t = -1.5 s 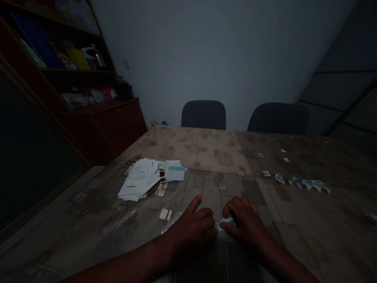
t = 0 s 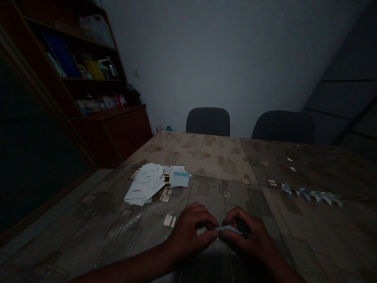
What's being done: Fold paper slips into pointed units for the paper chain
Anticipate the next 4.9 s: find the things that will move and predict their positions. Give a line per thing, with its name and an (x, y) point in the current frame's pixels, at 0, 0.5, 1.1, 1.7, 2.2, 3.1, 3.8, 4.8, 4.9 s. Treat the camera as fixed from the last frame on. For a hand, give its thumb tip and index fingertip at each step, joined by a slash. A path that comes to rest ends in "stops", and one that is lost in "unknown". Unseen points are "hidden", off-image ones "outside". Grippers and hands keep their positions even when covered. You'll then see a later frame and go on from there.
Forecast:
small folded pale blue paper slip: (227, 230) (220, 229) (220, 221) (219, 218) (218, 224) (217, 221) (217, 215) (222, 213) (222, 214)
left hand: (219, 232)/(218, 233) (219, 228)/(213, 235) (217, 223)/(213, 232) (212, 217)/(209, 227) (212, 221)/(209, 231) (213, 213)/(206, 221) (218, 222)/(210, 228) (219, 220)/(217, 223) (219, 216)/(220, 218)
right hand: (226, 231)/(229, 230) (224, 226)/(224, 232) (228, 224)/(225, 225) (229, 217)/(232, 229) (225, 221)/(225, 230) (222, 218)/(226, 233) (222, 220)/(231, 234) (223, 222)/(220, 212) (224, 221)/(222, 212)

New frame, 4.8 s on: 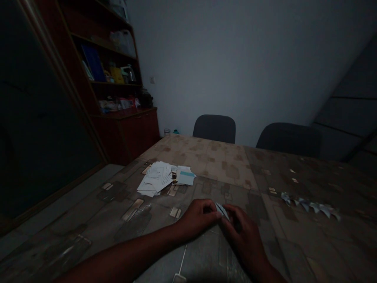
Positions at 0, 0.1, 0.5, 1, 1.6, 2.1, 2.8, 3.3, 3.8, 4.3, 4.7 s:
left hand: (220, 215)/(217, 218) (220, 212)/(220, 214) (218, 213)/(219, 210) (218, 214)/(216, 211) (217, 213)/(216, 211) (219, 217)/(218, 209) (218, 217)/(216, 210) (217, 213)/(218, 215) (219, 213)/(213, 214) (218, 212)/(211, 205) (221, 219)/(220, 218)
right hand: (222, 218)/(221, 210) (223, 217)/(222, 210) (219, 220)/(217, 215) (219, 223)/(219, 218) (221, 220)/(219, 217) (222, 219)/(219, 218) (223, 218)/(222, 221) (225, 216)/(224, 220) (225, 214)/(224, 218) stops

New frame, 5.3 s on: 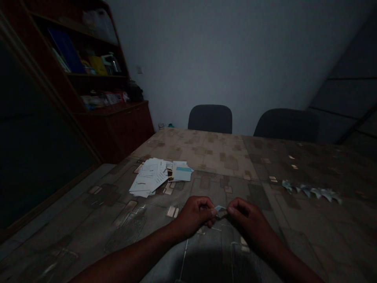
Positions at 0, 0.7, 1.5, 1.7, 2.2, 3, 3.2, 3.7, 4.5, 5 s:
small folded pale blue paper slip: (220, 211) (221, 213) (222, 216) (221, 215) (222, 208) (224, 222) (225, 222) (226, 216) (225, 213) (227, 218)
left hand: (220, 211)/(215, 216) (221, 213)/(214, 217) (223, 214)/(217, 217) (222, 212)/(215, 214) (225, 214)/(218, 212) (223, 225)/(222, 226) (224, 226)/(222, 227) (223, 224)/(218, 227) (220, 219)/(217, 221) (225, 222)/(227, 213)
right hand: (227, 207)/(231, 216) (230, 209)/(231, 220) (224, 212)/(229, 223) (224, 213)/(228, 223) (226, 209)/(228, 216) (227, 213)/(232, 225) (228, 210)/(233, 224) (227, 213)/(228, 214) (231, 204)/(234, 215) (231, 209)/(228, 212)

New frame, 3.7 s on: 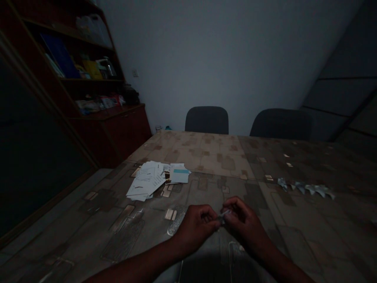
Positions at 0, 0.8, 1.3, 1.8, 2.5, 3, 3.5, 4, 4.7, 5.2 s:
small folded pale blue paper slip: (223, 216) (223, 213) (225, 218) (219, 211) stops
left hand: (220, 224)/(216, 227) (217, 219)/(214, 222) (222, 222)/(224, 213) (221, 217)/(216, 205) (221, 215)/(218, 213) (221, 214)/(216, 212) (218, 213)/(216, 210) (221, 219)/(218, 211) (215, 213)/(216, 210) (216, 209)/(213, 209)
right hand: (224, 213)/(226, 214) (228, 204)/(231, 214) (228, 209)/(225, 212) (222, 211)/(222, 213) (223, 212)/(221, 214) (221, 219)/(220, 215) (223, 216)/(220, 218) (226, 215)/(223, 218) (226, 216)/(222, 216) (221, 214)/(222, 218)

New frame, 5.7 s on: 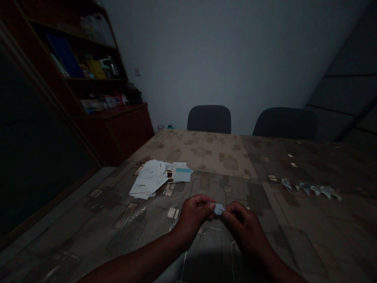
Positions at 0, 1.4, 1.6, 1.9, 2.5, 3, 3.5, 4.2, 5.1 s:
small folded pale blue paper slip: (219, 209) (219, 220) (220, 221) (221, 222) (224, 225) (224, 225) (225, 225) stops
left hand: (218, 205)/(214, 205) (215, 213)/(216, 211) (218, 216)/(215, 212) (218, 227)/(216, 224) (221, 251)/(226, 234) (224, 256)/(225, 242) (224, 254)/(231, 240) (222, 256)/(232, 241) (222, 251)/(225, 249)
right hand: (224, 212)/(228, 221) (225, 231)/(225, 240) (226, 232)/(225, 238) (227, 227)/(224, 232) (228, 225)/(226, 225) (223, 221)/(226, 220) (227, 225)/(226, 219) (231, 227)/(226, 219) (224, 216)/(226, 217)

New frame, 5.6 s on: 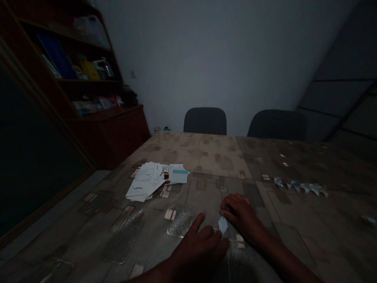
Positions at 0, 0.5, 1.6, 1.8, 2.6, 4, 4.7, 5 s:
small folded pale blue paper slip: (223, 225) (224, 227) (221, 227) (223, 227) (216, 216) (223, 226) (225, 219) (223, 219)
left hand: (220, 251)/(226, 243) (216, 247)/(218, 235) (217, 242)/(220, 237) (215, 244)/(220, 236) (214, 222)/(212, 216) (215, 226)/(219, 223) (225, 223)/(222, 225) (219, 222)/(220, 223)
right hand: (222, 212)/(223, 214) (229, 218)/(231, 223) (230, 226)/(228, 221) (232, 223)/(230, 219) (222, 217)/(226, 221) (231, 230)/(226, 225) (234, 229)/(229, 224) (228, 224)/(227, 225)

